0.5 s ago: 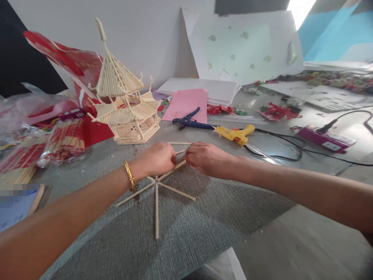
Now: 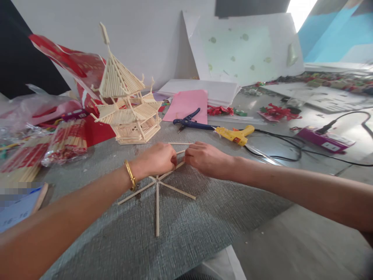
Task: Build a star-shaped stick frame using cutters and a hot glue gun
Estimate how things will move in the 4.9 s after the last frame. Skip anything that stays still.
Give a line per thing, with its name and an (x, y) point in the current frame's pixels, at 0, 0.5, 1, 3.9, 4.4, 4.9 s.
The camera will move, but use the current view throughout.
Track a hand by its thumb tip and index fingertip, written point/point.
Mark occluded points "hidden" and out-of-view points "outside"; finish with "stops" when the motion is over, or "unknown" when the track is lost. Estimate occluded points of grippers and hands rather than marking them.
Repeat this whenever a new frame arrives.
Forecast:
smartphone: (20, 206) (20, 206) (20, 206) (5, 236) (30, 215) (1, 184)
left hand: (171, 166)/(174, 170) (165, 170)/(168, 174) (165, 169)/(168, 174) (16, 249)/outside (32, 240)/outside (87, 196)/(99, 182)

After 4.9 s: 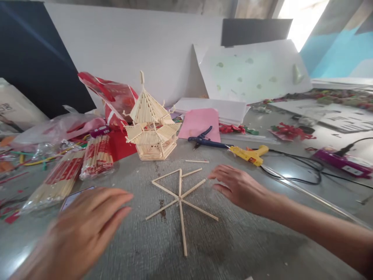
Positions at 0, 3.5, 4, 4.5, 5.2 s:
short wooden stick: (192, 173) (191, 161) (199, 195) (195, 177) (157, 179)
left hand: (129, 213)/(136, 200) (158, 171)/(158, 168) (197, 194)/(193, 199) (188, 175)/(186, 180) (153, 183)/(149, 187)
right hand: (214, 184)/(209, 184) (203, 162)/(203, 164) (209, 195)/(209, 197) (214, 223)/(218, 224) (210, 206)/(213, 214)

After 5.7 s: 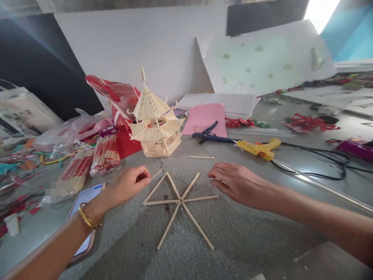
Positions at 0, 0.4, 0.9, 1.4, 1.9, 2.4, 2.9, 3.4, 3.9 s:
short wooden stick: (156, 175) (162, 171) (210, 187) (210, 196) (208, 197) (209, 199) (213, 160) (211, 159) (212, 167)
left hand: (152, 180)/(148, 183) (160, 176)/(160, 175) (202, 187)/(204, 193) (200, 195)/(204, 202) (198, 195)/(202, 203) (199, 196)/(200, 204) (204, 166)/(203, 170) (206, 154)/(207, 157) (231, 157)/(226, 155)
right hand: (213, 181)/(211, 184) (206, 177)/(196, 174) (224, 155)/(216, 155) (229, 158)/(226, 163) (225, 158)/(219, 161) (225, 158)/(218, 161) (227, 150)/(220, 150) (233, 144)/(237, 153) (230, 150)/(223, 149)

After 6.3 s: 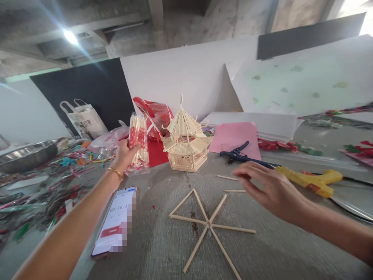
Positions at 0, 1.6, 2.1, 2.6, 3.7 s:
clear plastic pack of chopsticks: (138, 142) hidden hidden (138, 163) (138, 163)
bunch of red-wrapped chopsticks: hidden (153, 97) (145, 158) (157, 173) (157, 173)
right hand: (243, 178)/(234, 176) (179, 64)/(178, 65) (148, 123)/(148, 121) (176, 160)/(185, 167) outside

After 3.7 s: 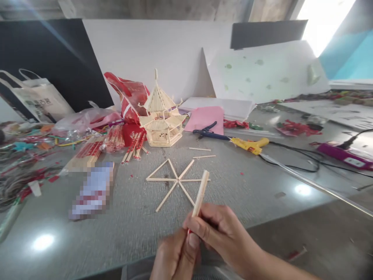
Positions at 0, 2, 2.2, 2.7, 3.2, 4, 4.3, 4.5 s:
long wooden chopstick: (198, 200) (217, 174) (214, 179) (212, 181) (211, 180) (212, 179) (208, 180) (208, 179)
long wooden chopstick: (202, 198) (188, 149) stops
left hand: (199, 230)/(197, 260) (201, 229)/(206, 226) (216, 216)/(218, 207) (223, 221)/(209, 184) (219, 219)/(207, 184) (223, 220)/(206, 186) (222, 218)/(206, 186) (220, 218)/(206, 186)
right hand: (193, 217)/(192, 229) (247, 176)/(243, 179) (246, 181)/(240, 182) (238, 178)/(237, 183) (236, 177)/(234, 181) (228, 178)/(223, 180) (216, 180)/(215, 183) (215, 177)/(216, 182)

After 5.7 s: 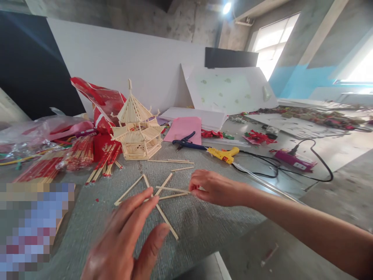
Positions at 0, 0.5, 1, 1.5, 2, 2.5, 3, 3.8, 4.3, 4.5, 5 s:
long wooden chopstick: (178, 191) (180, 186) (175, 182) (182, 174) (163, 164) (156, 160) (153, 159) (153, 162) (155, 162) (154, 161) (151, 159)
blue-handled cutters: (186, 144) (186, 144) (186, 144) (186, 144) (186, 144) (187, 143) (183, 129) (207, 198) (192, 201) (190, 201) (186, 201)
left hand: (158, 230)/(156, 201) (179, 187)/(182, 186) (175, 185)/(177, 191) (165, 182)/(164, 187) (153, 174)/(152, 177) (145, 171)/(144, 175) (143, 169)/(144, 173) (142, 172)/(144, 177) (143, 172)/(146, 175) (142, 172)/(145, 174) (139, 170)/(143, 169)
right hand: (195, 191)/(193, 195) (192, 191)/(187, 194) (183, 185)/(183, 188) (217, 137)/(208, 135) (211, 147)/(205, 138) (194, 148)/(186, 138) (185, 135)/(186, 130) (203, 209)/(200, 207) (184, 216)/(184, 208) (182, 213)/(183, 207) (177, 214)/(178, 207)

